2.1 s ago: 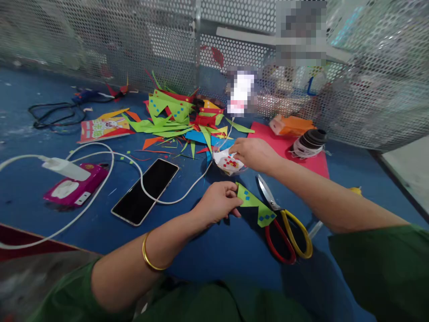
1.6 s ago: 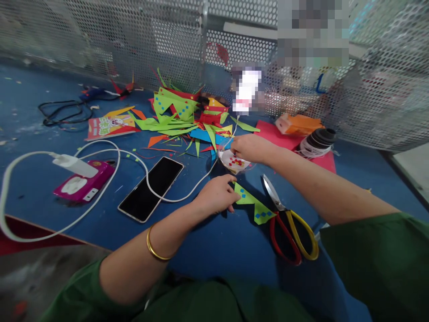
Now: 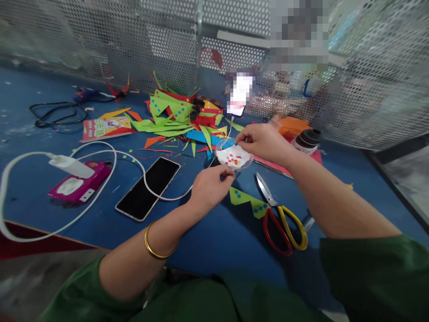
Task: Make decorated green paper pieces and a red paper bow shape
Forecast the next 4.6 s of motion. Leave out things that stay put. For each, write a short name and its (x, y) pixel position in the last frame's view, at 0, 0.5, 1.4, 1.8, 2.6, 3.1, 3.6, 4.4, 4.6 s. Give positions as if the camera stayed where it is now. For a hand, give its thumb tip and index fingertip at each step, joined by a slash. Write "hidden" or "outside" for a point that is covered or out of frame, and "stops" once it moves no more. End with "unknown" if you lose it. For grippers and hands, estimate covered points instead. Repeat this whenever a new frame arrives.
red and yellow scissors: (280, 216) (280, 216) (280, 216) (280, 216) (272, 207) (282, 216) (300, 236) (294, 231) (295, 232)
left hand: (232, 178)/(235, 178) (267, 184)/(269, 187) (269, 182)/(268, 185) (272, 186)/(271, 192) (263, 176)/(261, 178) (263, 178)/(260, 180) (270, 175)/(264, 177) (273, 177)/(268, 179) (273, 177)/(267, 179)
right hand: (242, 143)/(238, 147) (282, 187)/(273, 185) (278, 182)/(272, 183) (274, 182)/(273, 189) (287, 231)/(285, 204) (289, 228)/(291, 206) (279, 243)/(282, 212) (280, 232)/(278, 211) (281, 233)/(276, 212)

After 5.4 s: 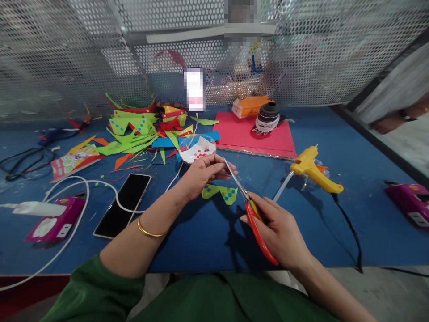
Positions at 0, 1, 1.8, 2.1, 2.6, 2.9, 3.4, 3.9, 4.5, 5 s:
green paper cutout with blue dots: (220, 192) (220, 192) (220, 192) (220, 192) (220, 192) (220, 192) (220, 192) (220, 192) (217, 186) (215, 175)
red and yellow scissors: (252, 211) (234, 185) (229, 153) stops
left hand: (228, 164)/(225, 168) (199, 164)/(199, 168) (211, 181)/(210, 182) (214, 191)/(215, 193) (217, 189)/(216, 193) (214, 186)/(214, 190) (214, 193)/(214, 195) (204, 170)/(202, 181) (202, 169)/(201, 175) (214, 175)/(215, 180)
right hand: (246, 214)/(240, 197) (237, 188)/(243, 185) (220, 181)/(215, 183) (224, 191)/(217, 194) (220, 186)/(217, 188) (221, 183)/(217, 186) (222, 193)/(213, 195) (229, 188)/(225, 190) (227, 182)/(224, 186) (227, 174)/(227, 177)

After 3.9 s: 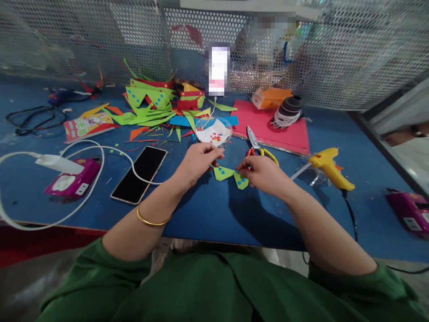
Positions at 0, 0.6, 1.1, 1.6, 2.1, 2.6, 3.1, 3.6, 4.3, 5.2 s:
green paper cutout with blue dots: (231, 175) (235, 166) (242, 150) (234, 146) (234, 145) (235, 146) (235, 146) (231, 143) (233, 143) (239, 151)
left hand: (225, 149)/(222, 159) (222, 148)/(219, 154) (236, 154)/(235, 160) (234, 153)/(234, 159) (234, 154)/(235, 160) (235, 154)/(234, 161) (234, 152)/(232, 159) stops
right hand: (243, 172)/(238, 173) (242, 166)/(238, 169) (247, 156)/(247, 159) (240, 156)/(238, 158) (240, 156)/(239, 158) (240, 156)/(239, 160) (247, 153)/(244, 151) (249, 167)/(230, 151) (253, 167)/(235, 148) (249, 154)/(247, 147)

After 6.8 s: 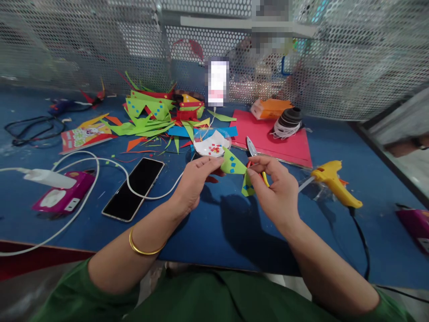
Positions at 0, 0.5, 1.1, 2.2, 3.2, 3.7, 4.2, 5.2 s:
green paper cutout with blue dots: (239, 169) (236, 171) (235, 170) (234, 174) (147, 81) (141, 100) (147, 105) (147, 105)
left hand: (226, 159)/(227, 166) (218, 152)/(214, 146) (225, 159)/(229, 161) (223, 156)/(226, 159) (146, 80)/(146, 81) (144, 92)/(140, 94) (146, 91)/(144, 94) (221, 119)/(222, 119)
right hand: (252, 171)/(249, 164) (252, 170)/(244, 162) (251, 170)/(243, 163) (248, 171)/(241, 165) (261, 182)/(258, 174) (252, 182)/(246, 176) (248, 184)/(242, 178) (247, 184)/(242, 180)

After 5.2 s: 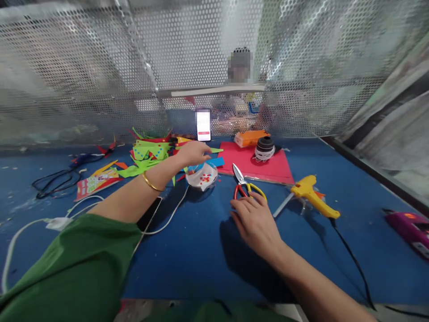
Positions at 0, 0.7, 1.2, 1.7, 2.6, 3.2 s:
black spool with white string: (265, 148) (265, 148) (268, 146) (243, 134) (229, 128) (226, 131)
orange packet: (250, 139) (250, 139) (250, 139) (250, 139) (252, 130) (262, 133)
left hand: (208, 155)/(210, 153) (232, 156)/(234, 152) (269, 155)/(270, 136) (244, 140)/(244, 125) (229, 134)/(228, 121) (241, 166)/(242, 165)
right hand: (233, 209)/(229, 206) (290, 157)/(286, 155) (272, 154)/(270, 148) (304, 158)/(308, 157) (255, 138)/(254, 132) (270, 172)/(264, 165)

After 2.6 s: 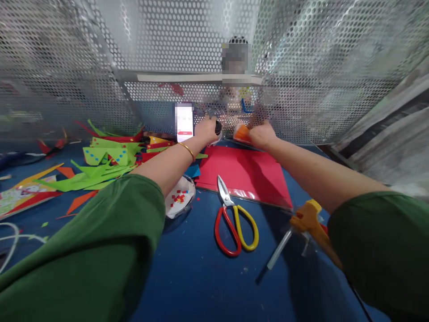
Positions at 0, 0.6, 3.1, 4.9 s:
orange packet: (244, 135) (255, 143) stops
red paper sheet: (244, 174) (244, 174) (258, 159) (254, 140)
left hand: (217, 138)/(215, 122) (227, 184)/(229, 182) (207, 171)/(202, 164) (240, 174)/(242, 177)
right hand: (247, 144)/(247, 137) (263, 191)/(257, 180) unknown

